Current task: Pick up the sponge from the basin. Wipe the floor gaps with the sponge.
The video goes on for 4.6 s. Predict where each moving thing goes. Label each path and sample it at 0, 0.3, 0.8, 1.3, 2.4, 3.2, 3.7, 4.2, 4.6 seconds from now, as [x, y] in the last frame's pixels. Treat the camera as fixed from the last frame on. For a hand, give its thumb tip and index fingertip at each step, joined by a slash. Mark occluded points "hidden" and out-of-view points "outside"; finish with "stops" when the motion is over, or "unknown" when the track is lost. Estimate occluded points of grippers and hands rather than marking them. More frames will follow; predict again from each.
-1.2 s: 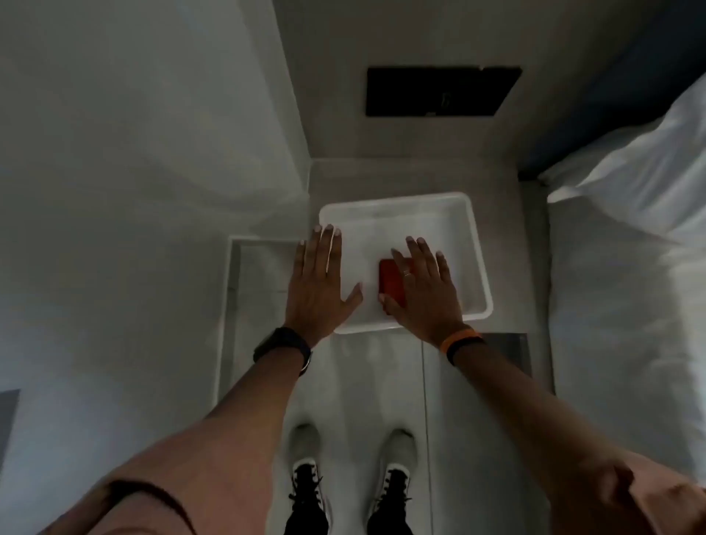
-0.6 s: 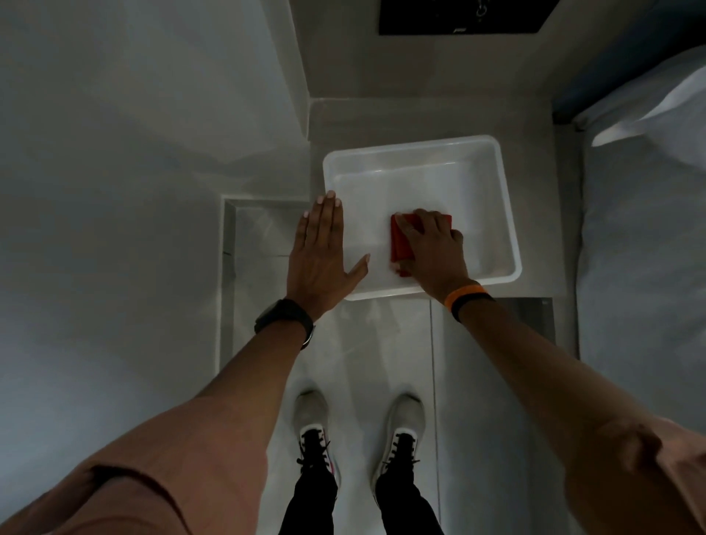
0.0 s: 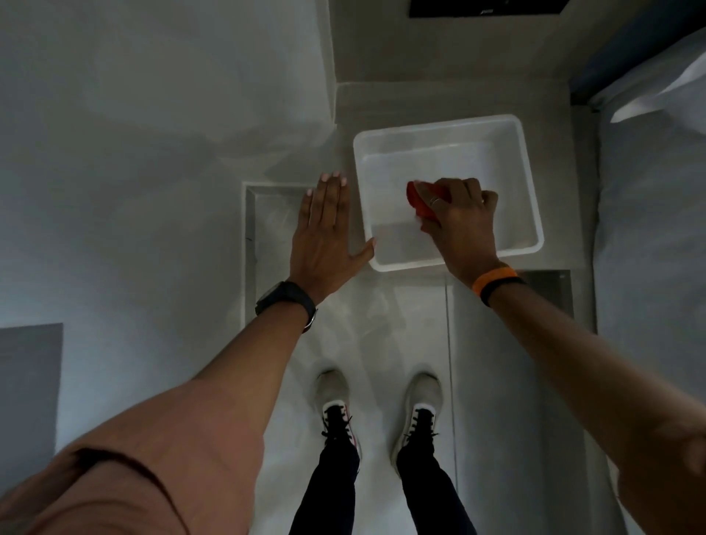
red sponge: [434, 202] [371, 296] [313, 399] [276, 397] [267, 392] [268, 394] [267, 396] [267, 450] [267, 404]
left hand: [374, 236]/[336, 183] [340, 315]/[306, 268] [284, 428]/[259, 389] [246, 451]/[241, 401] [238, 443]/[242, 398] stops
right hand: [427, 220]/[425, 183] [365, 314]/[358, 277] [314, 411]/[305, 389] [269, 409]/[266, 384] [258, 404]/[258, 380] [267, 404]/[257, 385] [264, 402]/[255, 385] [266, 465]/[255, 443] [264, 413]/[256, 395]

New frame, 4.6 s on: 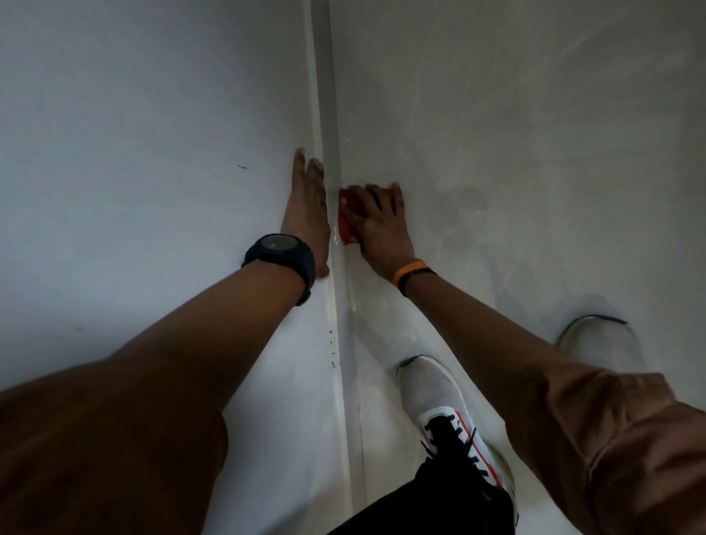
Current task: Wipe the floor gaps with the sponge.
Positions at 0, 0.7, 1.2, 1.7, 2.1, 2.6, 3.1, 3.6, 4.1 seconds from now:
red sponge: [366, 214] [368, 307] [360, 195] [348, 230] [350, 199] [370, 221] [374, 277] [356, 160] [373, 267]
right hand: [363, 231]/[347, 199] [362, 320]/[357, 295] [350, 212]/[347, 183] [335, 243]/[343, 209] [351, 211]/[345, 185] [359, 225]/[352, 212] [372, 294]/[353, 278] [360, 180]/[355, 147] [369, 285]/[349, 255]

